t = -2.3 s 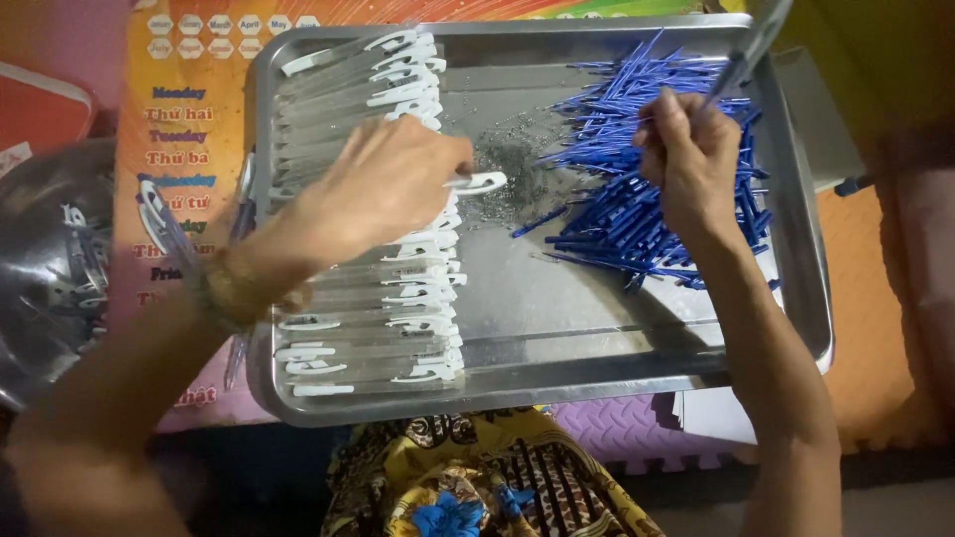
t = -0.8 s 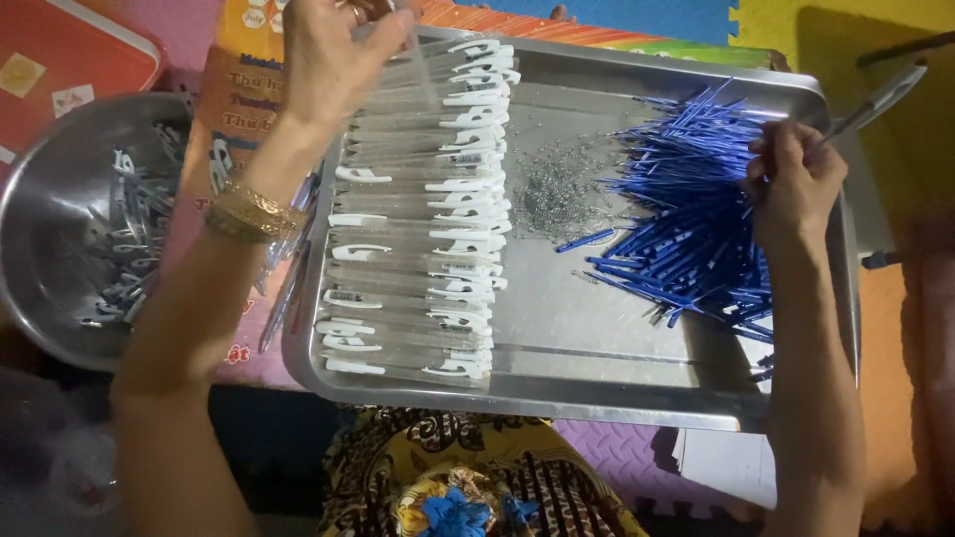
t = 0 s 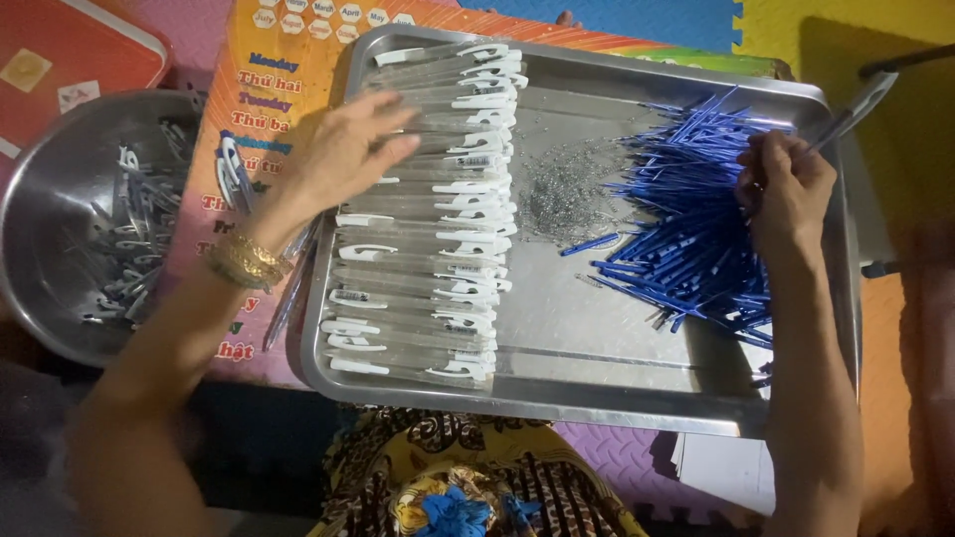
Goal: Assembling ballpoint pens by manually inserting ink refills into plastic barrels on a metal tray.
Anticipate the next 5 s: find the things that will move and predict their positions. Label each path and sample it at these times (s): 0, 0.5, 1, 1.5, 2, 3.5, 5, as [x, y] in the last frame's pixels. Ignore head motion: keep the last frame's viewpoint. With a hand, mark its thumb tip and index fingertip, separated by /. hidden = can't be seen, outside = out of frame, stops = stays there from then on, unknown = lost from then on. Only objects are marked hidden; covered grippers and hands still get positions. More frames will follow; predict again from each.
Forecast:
clear pen with white clip and blue button: [840, 125] [837, 122] [841, 120] [784, 123] [749, 190] [766, 217] [644, 145]
clear pen with white clip: [240, 182] [240, 182] [228, 208] [254, 178] [361, 169] [530, 259] [513, 272]
left hand: [416, 144]/[418, 110] [281, 123]/[270, 82] [255, 200]/[230, 159] [261, 193]/[248, 201] [386, 193]/[405, 169] [539, 277]/[555, 241] [556, 273]/[589, 226]
right hand: [769, 135]/[752, 145] [765, 140]/[769, 124] [772, 133]/[769, 120] [726, 152]/[699, 148] [693, 190]/[650, 212] [639, 195]/[615, 180] [650, 175]/[628, 185]

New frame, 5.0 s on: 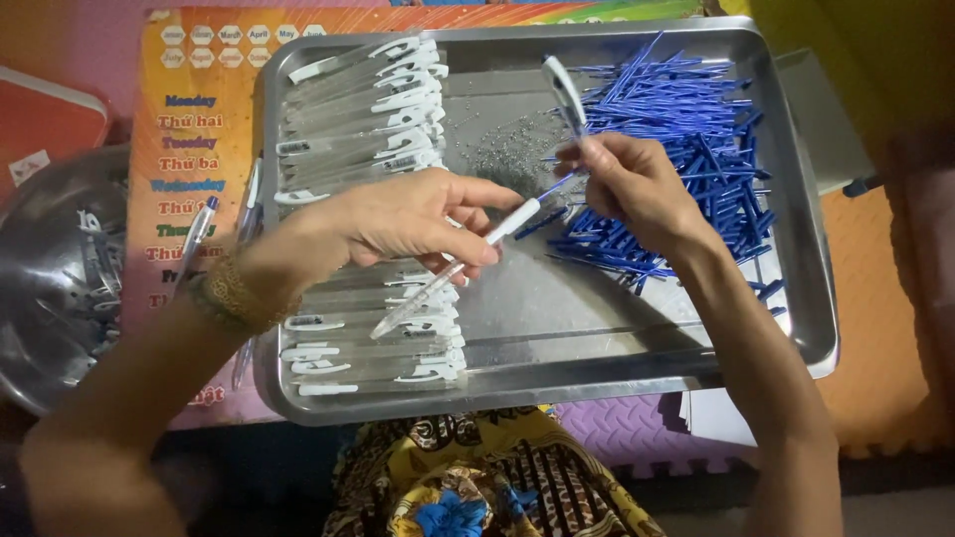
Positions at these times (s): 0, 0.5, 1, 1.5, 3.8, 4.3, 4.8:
clear pen with white clip and blue button: [571, 112] [647, 66] [600, 110] [721, 60] [677, 111] [648, 106] [634, 185]
clear pen with white clip: [455, 268] [446, 154] [503, 184] [483, 305] [479, 299] stops
clear pen with white clip: [189, 254] [189, 254] [189, 254] [189, 254] [189, 254] [203, 241] [420, 241]
blue ink refill: [555, 188] [593, 143] [579, 160] hidden hidden hidden hidden
left hand: [495, 262]/[529, 206] [416, 139]/[415, 162] [466, 187]/[511, 173] [484, 272]/[492, 267] unknown
right hand: [581, 141]/[566, 156] [619, 125]/[630, 132] [591, 160]/[605, 155] [693, 98]/[695, 93] [694, 123]/[700, 103] [606, 153]/[595, 179] [521, 214]/[543, 190]

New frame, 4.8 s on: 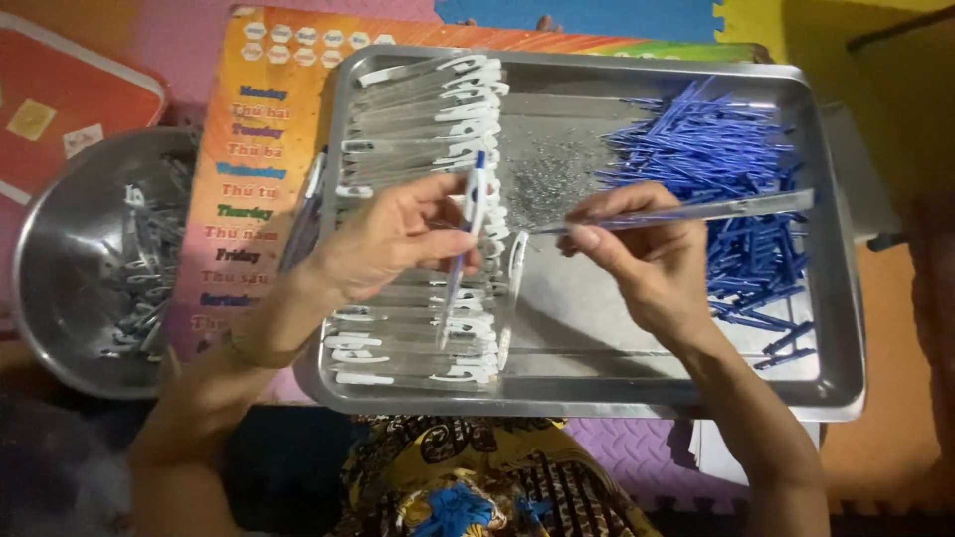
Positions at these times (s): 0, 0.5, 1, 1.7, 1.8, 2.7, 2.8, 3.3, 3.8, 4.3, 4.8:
clear pen with white clip and blue button: [679, 213] [670, 221] [645, 226] [616, 278] [755, 183] [738, 168] [760, 165] [646, 146] [721, 121] [700, 123] [692, 137]
clear pen with white clip: [464, 246] [507, 245] [515, 246] [523, 236] [526, 255] [532, 282] [531, 255] [581, 172] [459, 91] [530, 284] [521, 305]
blue ink refill: hidden hidden hidden hidden hidden hidden hidden [613, 211] [614, 160] [632, 175] [617, 191]
left hand: [469, 248]/[484, 197] [518, 254]/[538, 216] [523, 255]/[542, 214] [534, 252]/[545, 219] [535, 270]/[555, 236] [537, 298]/[562, 226] [535, 273]/[557, 226] [574, 189]/[566, 192] [478, 98]/[460, 138] [536, 279]/[564, 248] [558, 226]/[561, 202]
right hand: [567, 230]/[590, 210] [561, 223]/[587, 212] [541, 225]/[570, 216] [552, 238]/[550, 242] [597, 195]/[583, 192] [730, 196]/[741, 200] [729, 193]/[734, 194] [613, 178]/[594, 195] [664, 165]/[657, 180] [671, 158]/[665, 172] [661, 169]/[657, 184]

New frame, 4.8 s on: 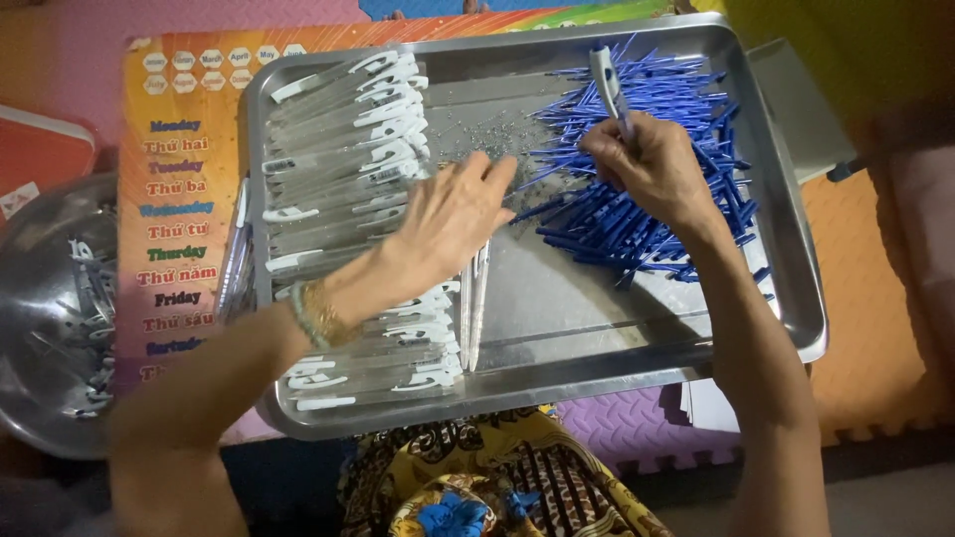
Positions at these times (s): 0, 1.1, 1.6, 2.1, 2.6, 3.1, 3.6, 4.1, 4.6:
clear pen with white clip and blue button: [615, 101] [671, 69] [668, 78] [688, 68] [741, 91] [610, 191] [601, 190] [599, 218] [649, 167]
clear pen with white clip: [233, 251] [233, 251] [233, 251] [226, 250] [188, 205] [458, 207] [469, 218] [473, 228] [487, 237]
left hand: [500, 213]/[500, 188] [266, 204]/[245, 169] [232, 263]/[214, 226] [249, 242]/[233, 237] [228, 242]/[223, 217] [472, 237]/[480, 188] [487, 238]/[491, 192] [492, 236]/[495, 206] [493, 258]/[511, 226]
right hand: [591, 139]/[590, 154] [669, 93]/[678, 99] [663, 100]/[675, 112] [677, 86]/[683, 113] [669, 93]/[627, 145] [497, 209]/[514, 193] [491, 199]/[508, 188] [488, 213]/[500, 203] [569, 156]/[539, 153]

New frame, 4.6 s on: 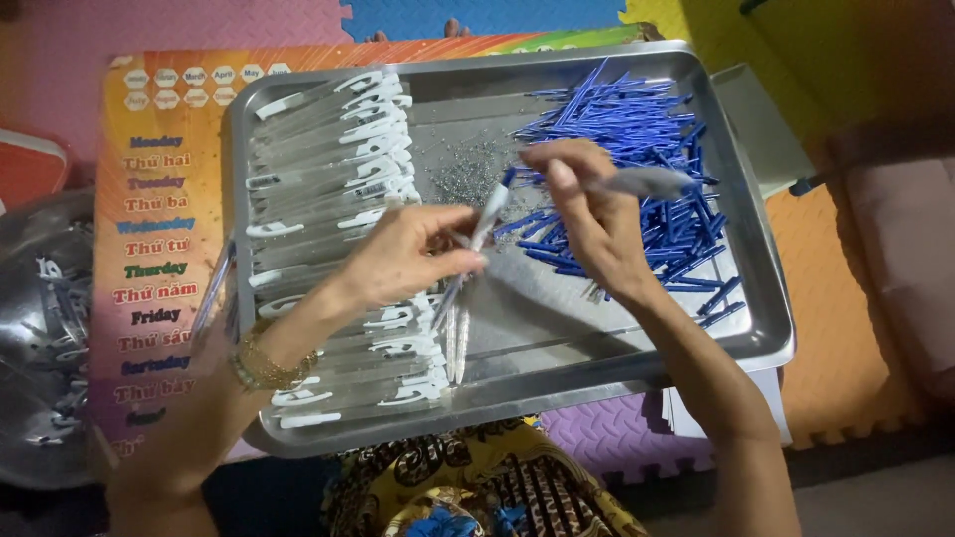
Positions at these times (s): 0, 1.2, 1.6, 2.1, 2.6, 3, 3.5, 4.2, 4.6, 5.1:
clear pen with white clip and blue button: [627, 182] [687, 93] [672, 142] [652, 90] [614, 109] [641, 90] [651, 91] [658, 89] [686, 74] [671, 83]
clear pen with white clip: [475, 249] [476, 281] [460, 288] [448, 273] [440, 223] [416, 206] [420, 189] [463, 193] [471, 231] [476, 309]
blue ink refill: hidden hidden [535, 206] [563, 167] [547, 172] [555, 173] [551, 167] [559, 160] hidden hidden
left hand: [480, 270]/[498, 239] [497, 286]/[523, 236] [484, 290]/[511, 233] [483, 266]/[494, 228] [444, 211]/[441, 216] [463, 214]/[472, 203] [457, 190]/[456, 192] [472, 192]/[488, 144] [477, 243]/[500, 153] [489, 287]/[479, 258]
right hand: [551, 172]/[524, 169] [613, 159]/[622, 204] [671, 166]/[679, 195] [614, 115]/[597, 134] [594, 132]/[582, 144] [606, 125]/[591, 136] [613, 119]/[594, 129] [623, 112]/[603, 128] [656, 87]/[636, 98] [653, 90]/[640, 96]

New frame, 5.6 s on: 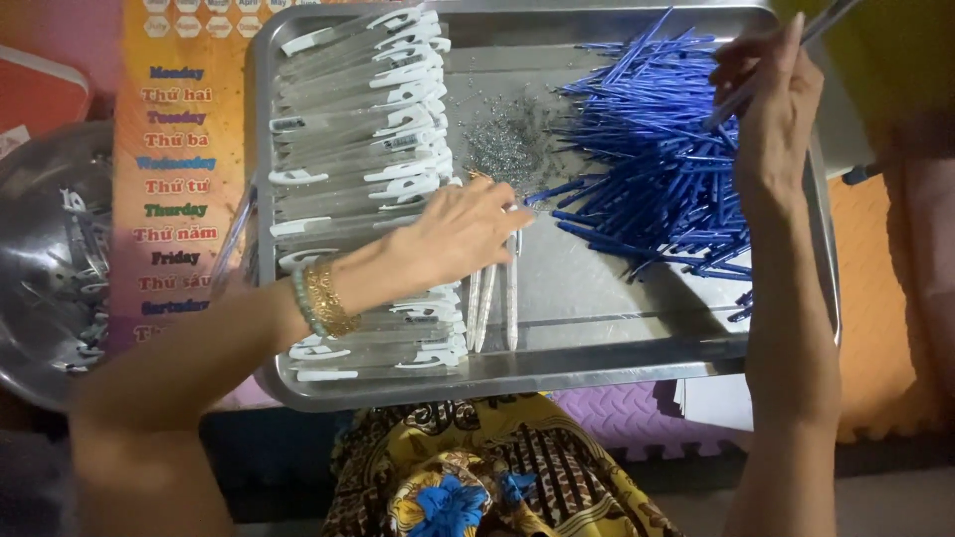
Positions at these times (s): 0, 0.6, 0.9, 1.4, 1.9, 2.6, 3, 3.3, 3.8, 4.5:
clear pen with white clip and blue button: [776, 63] [800, 67] [764, 66] [737, 94] [648, 170] [651, 216] [699, 126] [607, 88] [815, 44] [702, 20]
clear pen with white clip: [231, 242] [232, 234] [232, 231] [220, 150] [478, 171] [482, 190] [494, 201] [498, 247] [473, 269] [477, 257]
blue ink refill: hidden hidden hidden hidden hidden hidden hidden hidden [543, 170] [585, 130]
left hand: [508, 256]/[524, 217] [312, 188]/[315, 135] [243, 239]/[223, 216] [261, 175]/[262, 135] [491, 200]/[504, 153] [504, 206]/[509, 172] [505, 219]/[523, 185] [510, 252]/[539, 188] [490, 272]/[523, 178] [505, 243]/[534, 176]
right hand: [794, 36]/[719, 60] [813, 40]/[735, 72] [760, 51]/[706, 85] [647, 112]/[639, 121] [523, 172]/[550, 156] [520, 187]/[537, 184] [581, 142]/[553, 133] [546, 156]/[543, 176] [737, 102]/[734, 132] [637, 71]/[633, 95]

